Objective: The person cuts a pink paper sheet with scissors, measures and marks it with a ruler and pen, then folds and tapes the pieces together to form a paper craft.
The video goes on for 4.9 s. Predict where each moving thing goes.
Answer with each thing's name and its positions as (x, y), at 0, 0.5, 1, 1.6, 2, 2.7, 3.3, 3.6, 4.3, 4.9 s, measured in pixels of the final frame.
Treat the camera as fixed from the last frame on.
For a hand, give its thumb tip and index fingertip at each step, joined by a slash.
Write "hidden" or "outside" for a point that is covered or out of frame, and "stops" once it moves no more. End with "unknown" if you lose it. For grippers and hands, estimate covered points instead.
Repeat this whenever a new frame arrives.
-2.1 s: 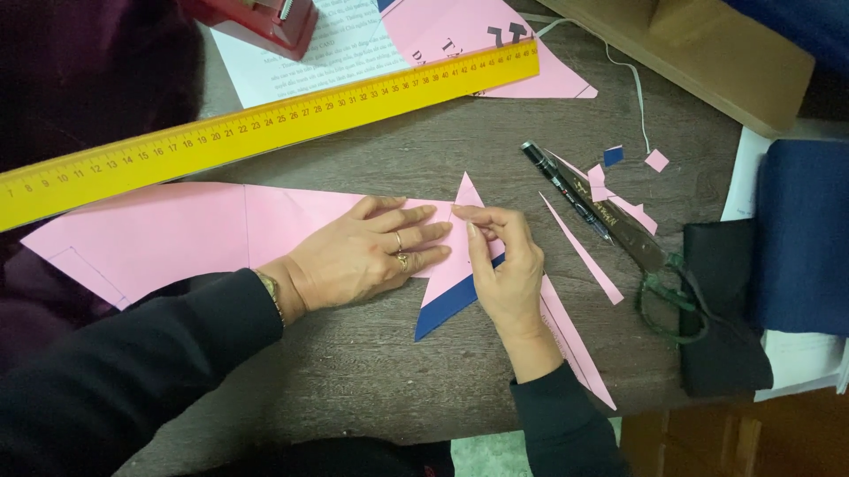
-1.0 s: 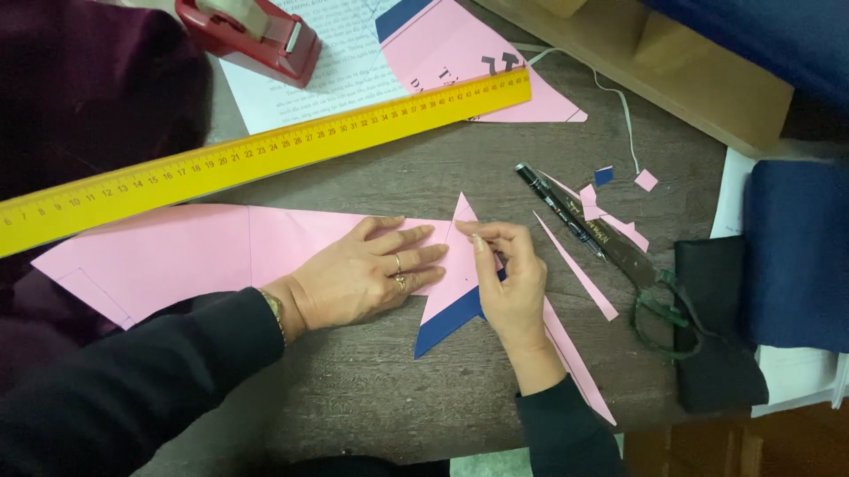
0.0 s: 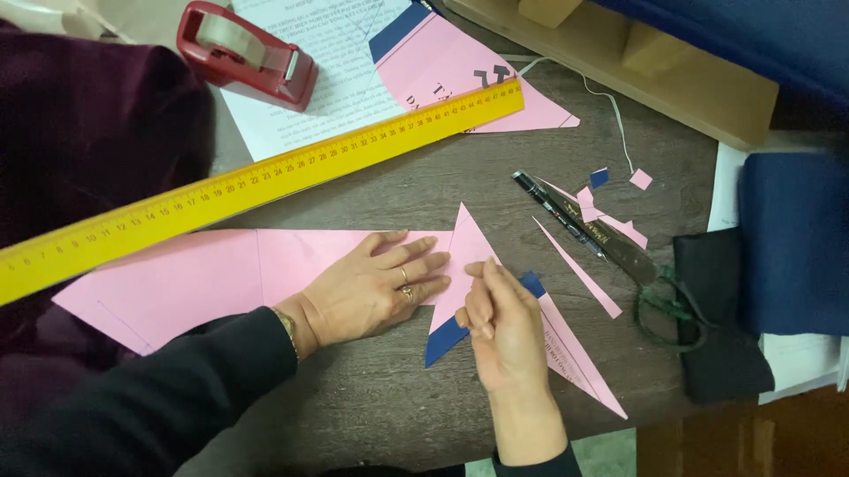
right hand: (492, 262)/(467, 270) (472, 262)/(449, 268) (468, 263)/(447, 266) (467, 263)/(444, 267) (467, 262)/(444, 266) (468, 264)/(442, 268) (469, 269)/(443, 271) (479, 277)/(449, 273) (483, 282)/(448, 274) (487, 299)/(452, 278)

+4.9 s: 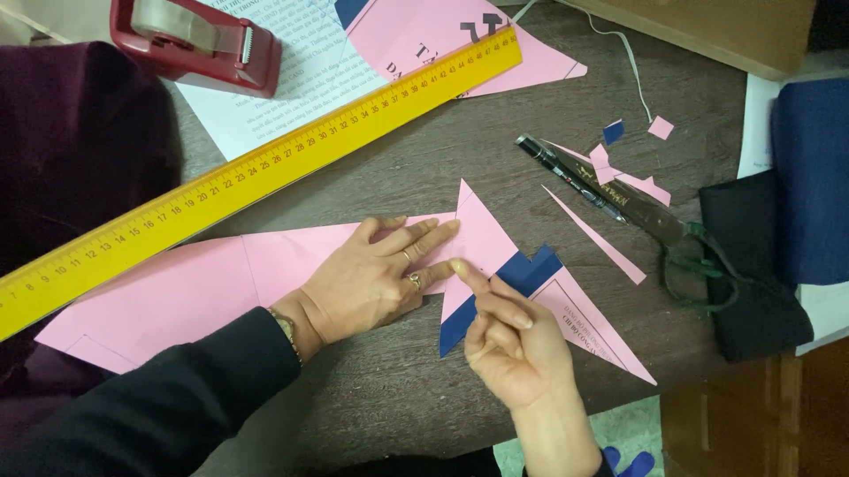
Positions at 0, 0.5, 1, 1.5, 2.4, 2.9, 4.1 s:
left hand: (432, 296)/(458, 259) (429, 296)/(457, 258) (421, 284)/(453, 263) (422, 281)/(456, 263) (421, 299)/(453, 277) (417, 303)/(453, 281) (441, 285)/(452, 250)
right hand: (496, 279)/(456, 261) (503, 293)/(461, 284) (486, 251)/(459, 229) (488, 257)/(461, 242) (486, 274)/(447, 252) (486, 281)/(441, 272) (329, 41)/(316, 29)

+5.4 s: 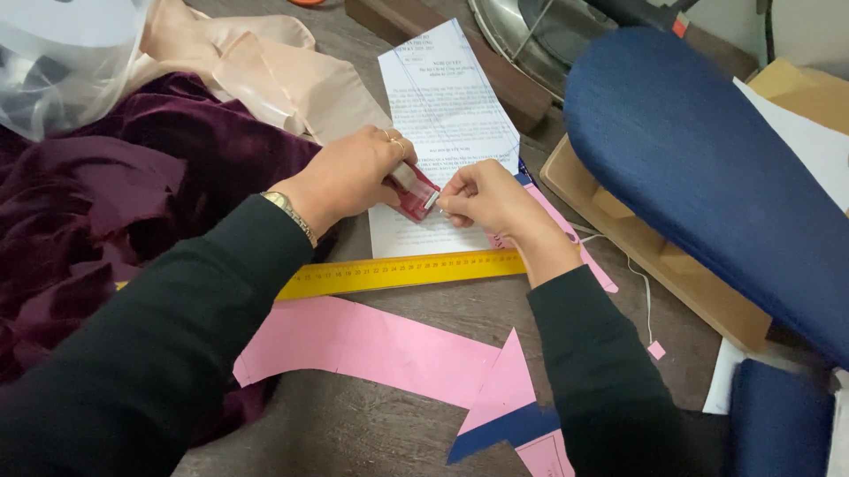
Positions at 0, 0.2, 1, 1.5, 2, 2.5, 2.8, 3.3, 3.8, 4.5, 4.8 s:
small piece of clear tape: (432, 199) (464, 210) (487, 369) (495, 412) (553, 409) (487, 400) (483, 400) stops
left hand: (393, 203)/(406, 165) (393, 202)/(407, 163) (487, 383)/(471, 374) (484, 416)/(475, 417) (430, 388)/(439, 388) (458, 442)/(471, 416) (462, 448)/(476, 418) (459, 447)/(475, 417) stops
right hand: (441, 209)/(441, 205) (469, 211)/(468, 206) (497, 369)/(481, 358) (509, 421)/(501, 393) (560, 412)/(559, 404) (493, 400)/(489, 392) (491, 401)/(485, 396) stops

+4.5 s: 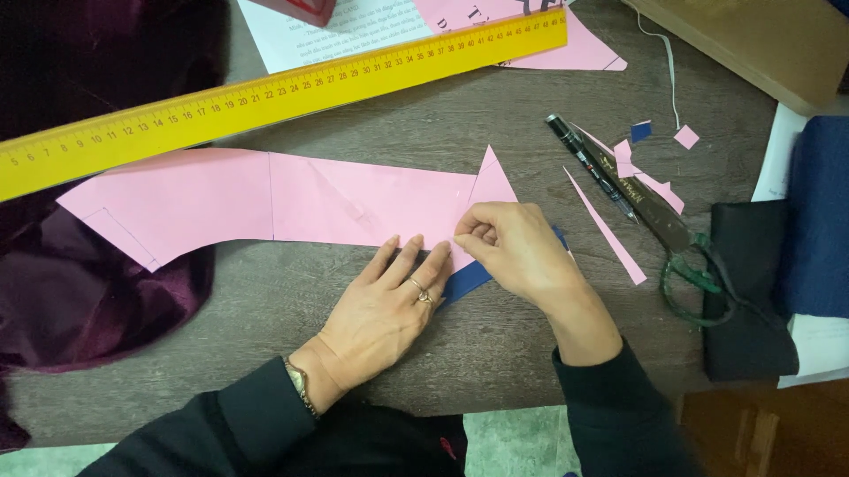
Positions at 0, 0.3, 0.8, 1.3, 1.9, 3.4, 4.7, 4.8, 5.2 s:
small piece of clear tape: hidden hidden hidden hidden hidden hidden (460, 176) (462, 194) (484, 217)
left hand: (438, 297)/(452, 260) (433, 302)/(452, 263) (430, 303)/(454, 263) (430, 301)/(450, 265) (441, 293)/(448, 259) (266, 0)/outside (431, 159)/(437, 171) (444, 180)/(454, 203) (482, 208)/(480, 219)
right hand: (468, 240)/(459, 240) (466, 240)/(459, 241) (463, 242)/(462, 242) (467, 242)/(471, 218) (471, 238)/(481, 220) outside (504, 178)/(486, 170) (504, 196)/(481, 193) (507, 216)/(485, 214)

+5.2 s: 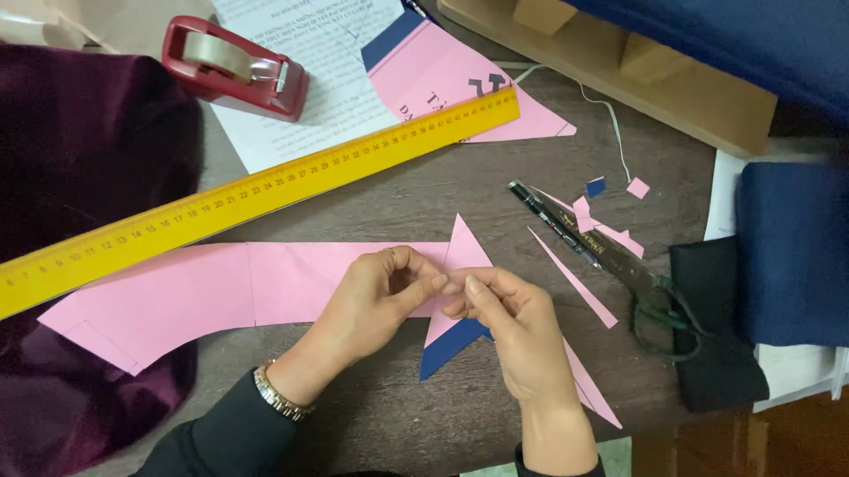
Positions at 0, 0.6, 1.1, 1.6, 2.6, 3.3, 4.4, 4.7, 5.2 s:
small piece of clear tape: (448, 284) (453, 288) (445, 278) (507, 272) (452, 252) stops
left hand: (445, 277)/(445, 285) (448, 286)/(445, 292) (440, 282)/(445, 287) (407, 277)/(416, 272) (443, 255)/(438, 261) (445, 255)/(438, 258) (449, 256)/(437, 260) (447, 255)/(436, 260) (438, 252)/(425, 256)
right hand: (469, 283)/(449, 280) (490, 276)/(466, 277) (452, 297)/(451, 282) (511, 279)/(510, 287) (461, 262)/(460, 269) (458, 254)/(458, 263) stops

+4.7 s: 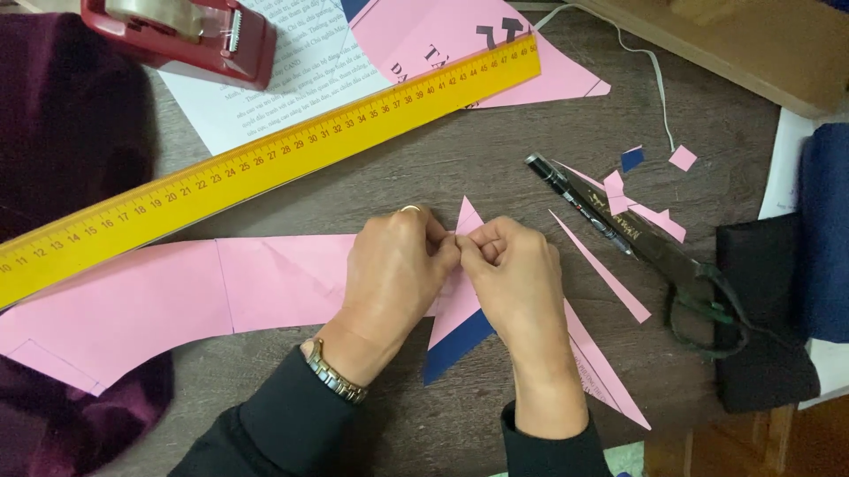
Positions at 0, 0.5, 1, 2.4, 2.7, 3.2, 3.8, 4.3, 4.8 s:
long pink paper pattern with blue stripe: (316, 278) (316, 278) (316, 278) (316, 278) (316, 278) (339, 299) (299, 459) (300, 423) (311, 407)
left hand: (451, 245)/(438, 249) (440, 242)/(425, 246) (440, 261)/(448, 250) (412, 314)/(454, 290) (329, 295)/(337, 251) (300, 286)/(291, 217) (171, 401)/(145, 417) (266, 453)/(276, 430) (279, 404)/(267, 350)
right hand: (465, 243)/(467, 248) (467, 243)/(469, 248) (464, 245)/(482, 247) (495, 238)/(489, 227) (597, 263)/(593, 254) (542, 315)/(551, 271) (545, 338)/(516, 308) (541, 338)/(534, 344) (564, 311)/(554, 295)

